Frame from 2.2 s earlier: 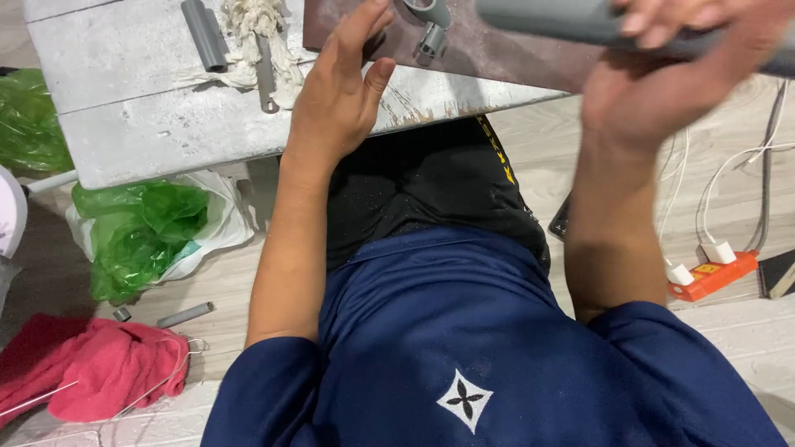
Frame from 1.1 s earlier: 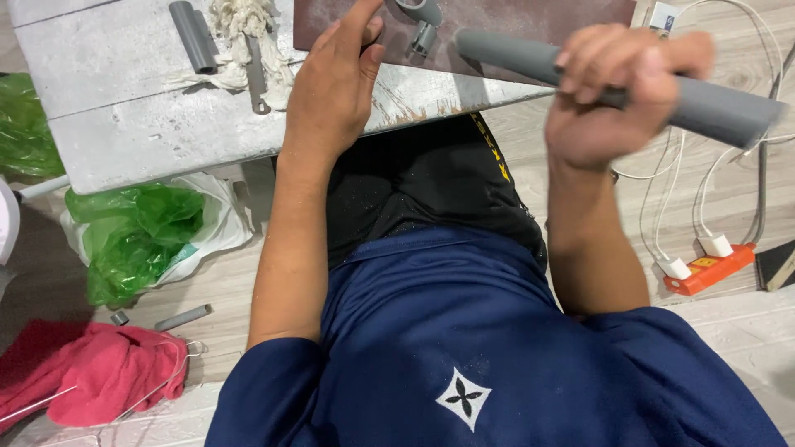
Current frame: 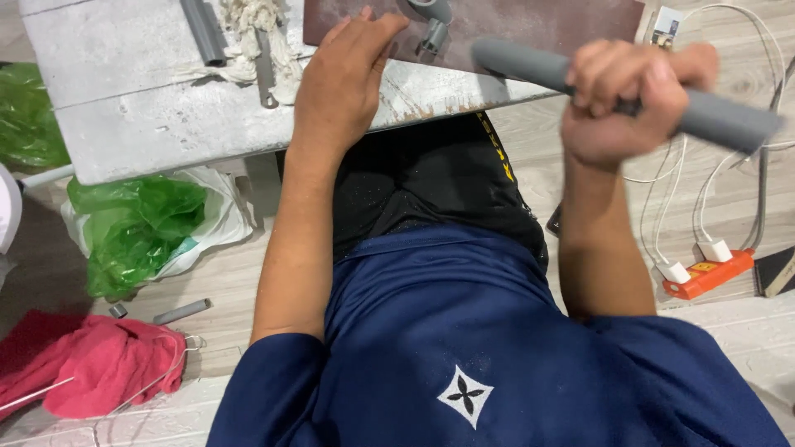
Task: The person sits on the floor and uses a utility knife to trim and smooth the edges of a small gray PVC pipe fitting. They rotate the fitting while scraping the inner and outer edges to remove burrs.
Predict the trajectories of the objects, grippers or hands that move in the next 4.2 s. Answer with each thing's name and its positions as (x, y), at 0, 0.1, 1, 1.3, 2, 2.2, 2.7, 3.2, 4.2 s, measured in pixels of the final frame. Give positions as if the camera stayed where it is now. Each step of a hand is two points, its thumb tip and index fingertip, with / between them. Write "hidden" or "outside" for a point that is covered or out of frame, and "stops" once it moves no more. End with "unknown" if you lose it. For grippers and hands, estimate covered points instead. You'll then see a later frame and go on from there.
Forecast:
long gray PVC pipe: (627, 91) (639, 103) (637, 81) (621, 67) (653, 87) (636, 64) (636, 54) (632, 49) (623, 51)
right hand: (655, 68)/(652, 80) (660, 83)/(666, 94) (692, 55)/(671, 72) (674, 31)/(656, 57) (729, 62)/(693, 99) (727, 25)/(696, 59) (712, 20)/(680, 53) (700, 17)/(671, 49) (670, 14)/(648, 41)

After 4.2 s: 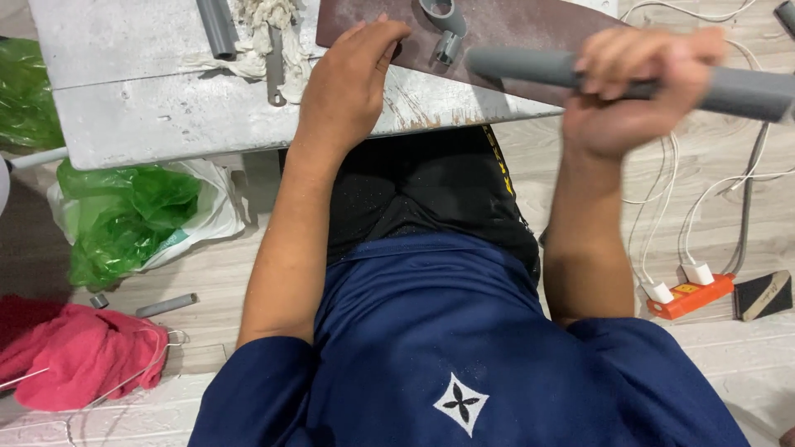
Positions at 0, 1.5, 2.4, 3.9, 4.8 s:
long gray PVC pipe: (627, 78) (639, 121) (568, 77) (417, 27) (417, 27)
short angle-cut gray PVC piece: hidden hidden (345, 7) (341, 26) (340, 23)
left hand: (390, 49)/(407, 33) (400, 53)/(415, 41) (343, 37)/outside (342, 46)/(331, 17) (341, 44)/(330, 12)
right hand: (674, 47)/(651, 71) (693, 110)/(655, 119) (553, 155)/(564, 106) outside (524, 33)/(525, 35)

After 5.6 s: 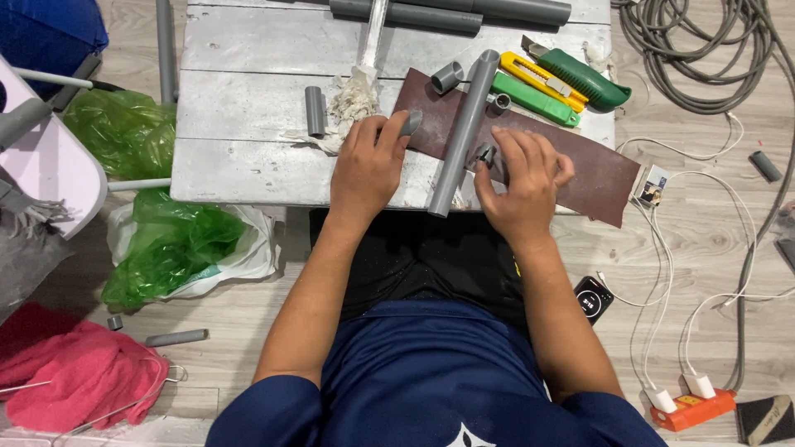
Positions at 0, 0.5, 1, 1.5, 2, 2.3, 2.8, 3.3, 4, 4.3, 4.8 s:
short angle-cut gray PVC piece: (410, 122) (410, 123) (410, 123) (411, 124) (416, 134) (417, 136) (414, 137) (397, 129) (454, 209) stops
dark green utility knife: (578, 75) (578, 75) (578, 75) (578, 75) (573, 70) (585, 60) (593, 123) (557, 186) (506, 229) (504, 231) (523, 239)
left hand: (405, 136)/(403, 113) (405, 137)/(404, 112) (407, 137)/(403, 112) (408, 137)/(404, 110) (409, 146)/(407, 117) (409, 147)/(408, 119) (412, 147)/(411, 119) (397, 141)/(393, 108) (422, 203)/(449, 195) (425, 205)/(450, 204) (437, 216)/(445, 205)
right hand: (483, 160)/(494, 130) (487, 158)/(498, 131) (498, 156)/(505, 142) (488, 155)/(513, 123) (593, 94)/(605, 62) (602, 86)/(612, 52) (578, 151)/(584, 134) (542, 197)/(540, 196) (495, 228)/(500, 217) (487, 231)/(495, 219) (508, 241)/(514, 225)

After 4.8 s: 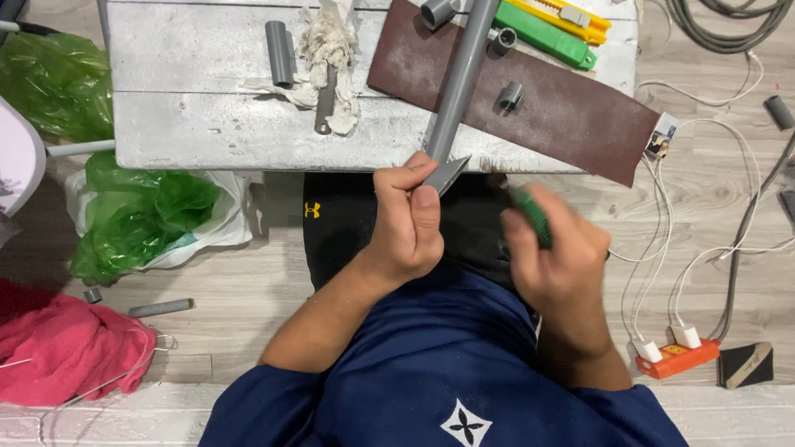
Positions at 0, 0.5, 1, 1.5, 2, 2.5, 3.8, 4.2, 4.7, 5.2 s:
short angle-cut gray PVC piece: (445, 176) (450, 179) (450, 174) (448, 176) (451, 175) (452, 164) (450, 163) (453, 170) (458, 182) (463, 191)
dark green utility knife: (528, 211) (536, 201) (532, 204) (527, 209) (533, 210) (557, 205) (534, 201) (528, 221) (546, 225) (568, 214)
left hand: (427, 185)/(436, 170) (437, 201)/(438, 181) (440, 201)/(444, 180) (446, 198)/(445, 183) (456, 196)/(455, 183) (448, 180)/(446, 141) (445, 186)/(425, 163) (450, 194)/(428, 176) (457, 201)/(429, 187) (463, 210)/(420, 185)
right hand: (510, 211)/(516, 192) (520, 200)/(522, 190) (511, 204)/(512, 193) (505, 209)/(505, 202) (511, 204)/(513, 197) (535, 202)/(534, 190) (509, 201)/(518, 167) (505, 231)/(505, 193) (521, 234)/(516, 194) (546, 220)/(548, 183)

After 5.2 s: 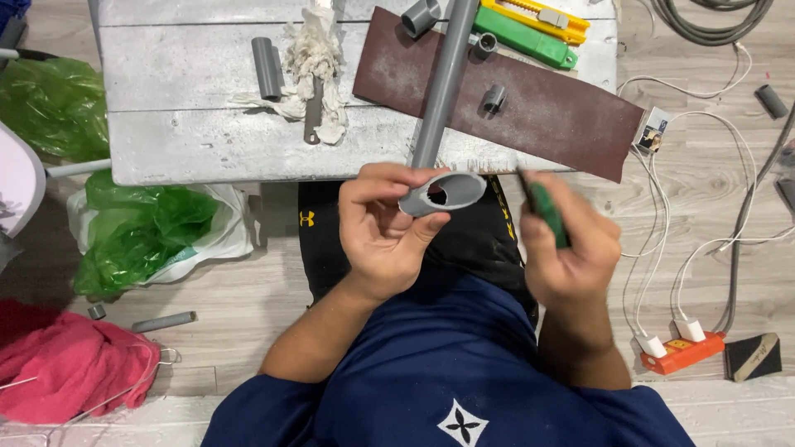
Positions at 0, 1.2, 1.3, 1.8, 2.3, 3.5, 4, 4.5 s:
dark green utility knife: (545, 211) (526, 225) (520, 227) (528, 205) (523, 211) (537, 220) (538, 231) (542, 236)
left hand: (446, 212)/(403, 190) (436, 197)/(429, 145) (447, 202)/(437, 152) (459, 196)/(401, 134) (456, 193)/(411, 153) (466, 212)/(423, 204) (456, 204)/(412, 204) (456, 210)/(415, 222)
right hand: (529, 219)/(530, 182) (503, 232)/(508, 192) (496, 231)/(499, 194) (509, 207)/(516, 170) (496, 210)/(502, 178) (531, 240)/(522, 192) (527, 241)/(543, 217) (526, 247)/(540, 227)

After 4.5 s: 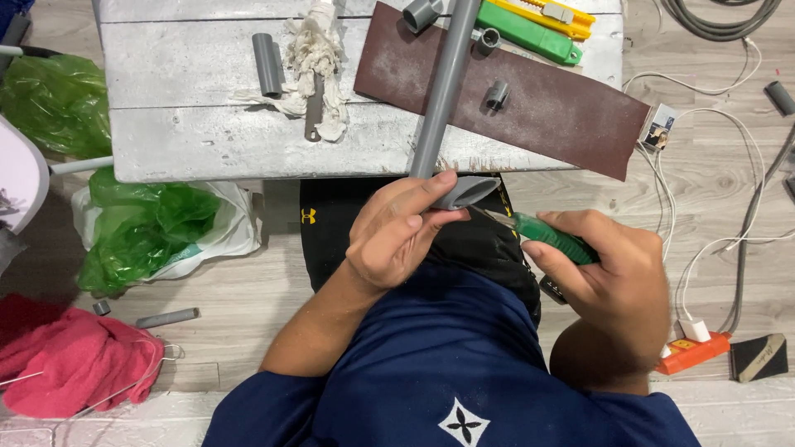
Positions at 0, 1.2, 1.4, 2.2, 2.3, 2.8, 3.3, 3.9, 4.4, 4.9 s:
short angle-cut gray PVC piece: (463, 191) (429, 157) (436, 158) (451, 171) (448, 167) (460, 177) (518, 176) (524, 158) (520, 136) (489, 147)
dark green utility knife: (547, 235) (543, 218) (517, 223) (544, 199) (536, 212) (550, 213) (557, 194) (562, 176) (559, 142) (533, 145)
left hand: (459, 208)/(418, 220) (407, 159)/(399, 141) (418, 164)/(412, 137) (435, 175)/(425, 124) (432, 174)/(420, 122) (455, 190)/(448, 145) (482, 253)/(461, 190) (449, 396)/(493, 372) (430, 369)/(467, 347) (443, 396)/(480, 374)
right hand: (530, 246)/(545, 226) (522, 221)/(539, 195) (499, 223)/(513, 200) (524, 199)/(543, 182) (511, 216)/(529, 195) (501, 219)/(536, 175) (521, 192)/(537, 174) (530, 176)/(542, 161) (524, 148)/(538, 162) (490, 162)/(509, 138)

